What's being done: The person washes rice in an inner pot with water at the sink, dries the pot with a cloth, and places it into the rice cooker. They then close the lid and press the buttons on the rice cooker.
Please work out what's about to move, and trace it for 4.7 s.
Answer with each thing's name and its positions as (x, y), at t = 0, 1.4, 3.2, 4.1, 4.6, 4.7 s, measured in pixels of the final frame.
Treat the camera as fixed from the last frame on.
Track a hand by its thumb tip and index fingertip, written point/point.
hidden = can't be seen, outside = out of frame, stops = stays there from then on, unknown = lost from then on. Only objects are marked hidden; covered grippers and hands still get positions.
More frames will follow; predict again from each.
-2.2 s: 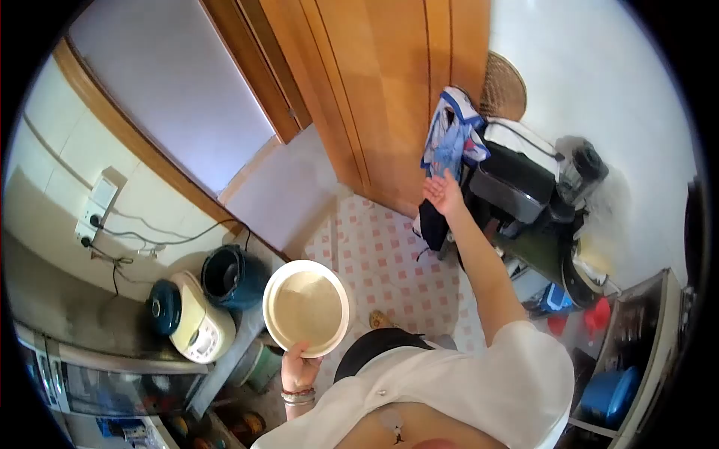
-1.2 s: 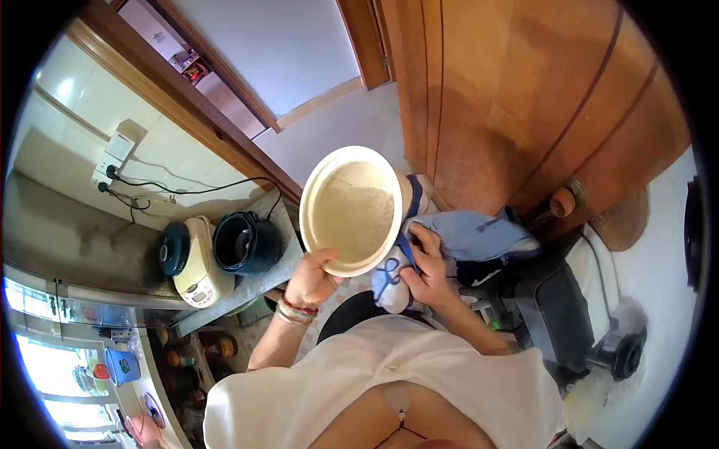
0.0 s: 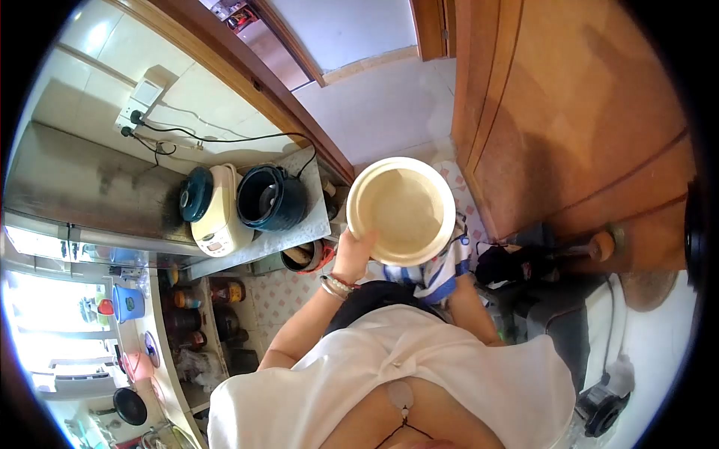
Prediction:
cream ceramic inner pot: (401, 211) (411, 218) (436, 213) (338, 241) (297, 244) (295, 245)
blue and white patterned cloth: (433, 273) (386, 270) (329, 240) (292, 254) (260, 274) (258, 274)
left hand: (373, 233)/(375, 225) (383, 237)/(382, 223) (337, 236)/(347, 223) (290, 232)/(298, 223) (252, 246)/(257, 235) (251, 246)/(256, 235)
right hand: (450, 220)/(440, 218) (348, 312)/(350, 305) (456, 233)/(455, 226) (355, 252)/(355, 243) (304, 253)/(307, 236) (302, 253)/(304, 235)

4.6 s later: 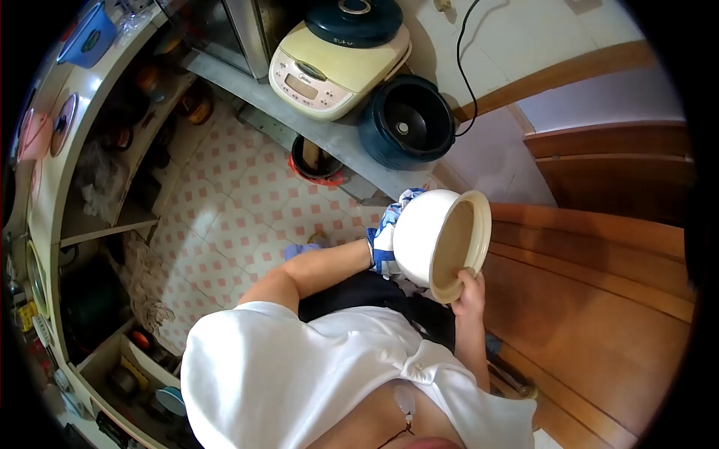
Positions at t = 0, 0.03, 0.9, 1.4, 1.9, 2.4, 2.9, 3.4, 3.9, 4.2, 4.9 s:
cream ceramic inner pot: (445, 244) (443, 242) (447, 188) (471, 176) (473, 102) (429, 101) (419, 105) (421, 108) stops
blue and white patterned cloth: (388, 230) (386, 228) (377, 223) (391, 160) (380, 155) (250, 211) (256, 198) (264, 206) (264, 226) (263, 239) (267, 227)
left hand: (421, 202)/(435, 197) (419, 201)/(433, 196) (393, 198)/(406, 184) (409, 150)/(418, 134) (374, 143)/(365, 114) (249, 195)/(256, 193) (260, 187)/(258, 185) (266, 194)/(267, 191) (264, 212)/(268, 212) (256, 225)/(262, 229) (259, 211)/(268, 215)
right hand: (458, 272)/(463, 253) (457, 270)/(463, 251) (463, 216)/(469, 198) (495, 196)/(489, 173) (492, 129)/(490, 117) (452, 124)/(452, 117) (442, 127)/(441, 123) (446, 128)/(452, 128) (412, 122)/(412, 121) stops

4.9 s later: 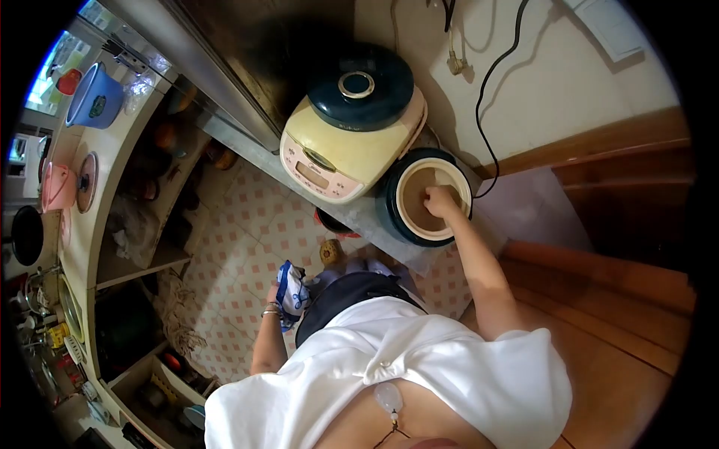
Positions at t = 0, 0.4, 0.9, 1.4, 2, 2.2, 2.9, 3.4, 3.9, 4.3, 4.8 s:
blue and white patterned cloth: (292, 292) (291, 293) (276, 294) (262, 280) (278, 265) (275, 267) (278, 252) (270, 263) (278, 257) (277, 272) (279, 275)
dark teal cooker lid with ring handle: (361, 89) (361, 89) (354, 85) (418, 127) (438, 194) (436, 194) (434, 191) (436, 191) (439, 193) (444, 191) (440, 196)
left hand: (284, 278)/(292, 280) (281, 283)/(289, 283) (267, 288)/(273, 290) (252, 269)/(256, 272) (270, 250)/(270, 254) (270, 253)/(270, 258) (271, 238)/(271, 244) (262, 247)/(261, 251) (273, 246)/(270, 249) (273, 258)/(271, 262) (272, 262)/(271, 267)
right hand: (428, 196)/(427, 194) (428, 174)/(431, 171) (331, 91)/(347, 68) (394, 149)/(417, 122) (421, 211)/(443, 196) (415, 204)/(439, 193) (409, 204)/(428, 187) (414, 209)/(422, 192) (415, 209)/(423, 194) (425, 218)/(429, 204) (433, 232)/(433, 217)

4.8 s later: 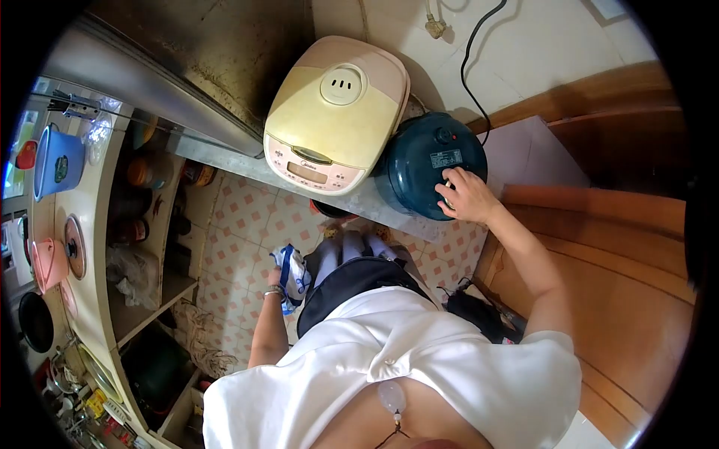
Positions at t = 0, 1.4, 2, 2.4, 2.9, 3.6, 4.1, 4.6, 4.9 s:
blue and white patterned cloth: (291, 275) (294, 270) (301, 265) (305, 254) (289, 268) (299, 252) (310, 261) (325, 295) (323, 299)
left hand: (281, 264)/(281, 269) (287, 263)/(283, 267) (294, 258)/(291, 260) (298, 246)/(295, 249) (283, 254)/(280, 258) (299, 257)/(297, 262) (306, 265)/(306, 269) (322, 300)/(325, 302) (312, 300)/(320, 298)
right hand: (443, 203)/(441, 190) (452, 201)/(445, 193) (445, 198)/(440, 184) (429, 195)/(430, 175) (478, 205)/(479, 200) (467, 182)/(466, 183) (540, 49)/(558, 23) (494, 128)/(494, 114) (453, 232)/(451, 231)

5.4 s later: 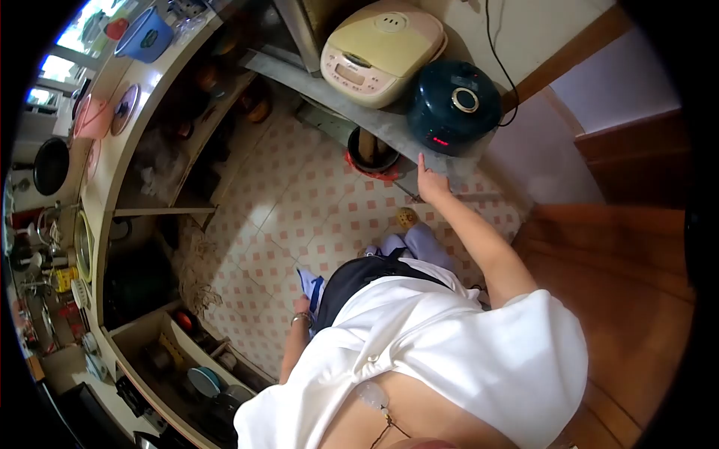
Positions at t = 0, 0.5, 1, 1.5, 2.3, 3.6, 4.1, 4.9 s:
blue and white patterned cloth: (311, 288) (337, 311) (339, 300) (342, 309) (343, 303) stops
left hand: (306, 295)/(306, 298) (336, 317)/(333, 318) (338, 299)/(333, 305) (339, 307)/(336, 311) (338, 302)/(335, 304) stops
right hand: (426, 181)/(424, 154) (436, 166)/(426, 144) (436, 159)/(425, 136) (436, 164)/(426, 140) (439, 157)/(427, 135) (454, 150)/(469, 152) stops

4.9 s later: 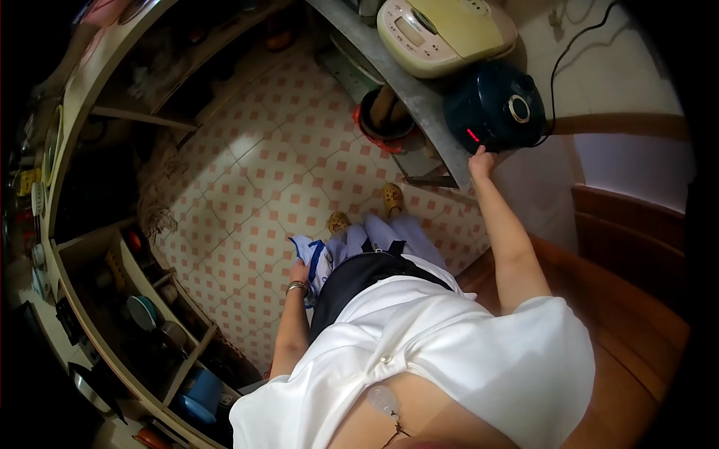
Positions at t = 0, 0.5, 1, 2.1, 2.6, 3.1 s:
blue and white patterned cloth: (312, 262) (311, 262) (312, 258) (365, 209) (547, 304) (507, 412)
left hand: (311, 261)/(302, 262) (307, 260)/(301, 263) (308, 259)/(301, 262) (368, 205)/(376, 201) (507, 253)/(507, 252) (472, 230)/(469, 230)
right hand: (478, 145)/(491, 152) (479, 145)/(491, 151) (475, 152)/(485, 149) (460, 244)/(459, 235) (567, 347)/(568, 342) (472, 422)/(471, 422)

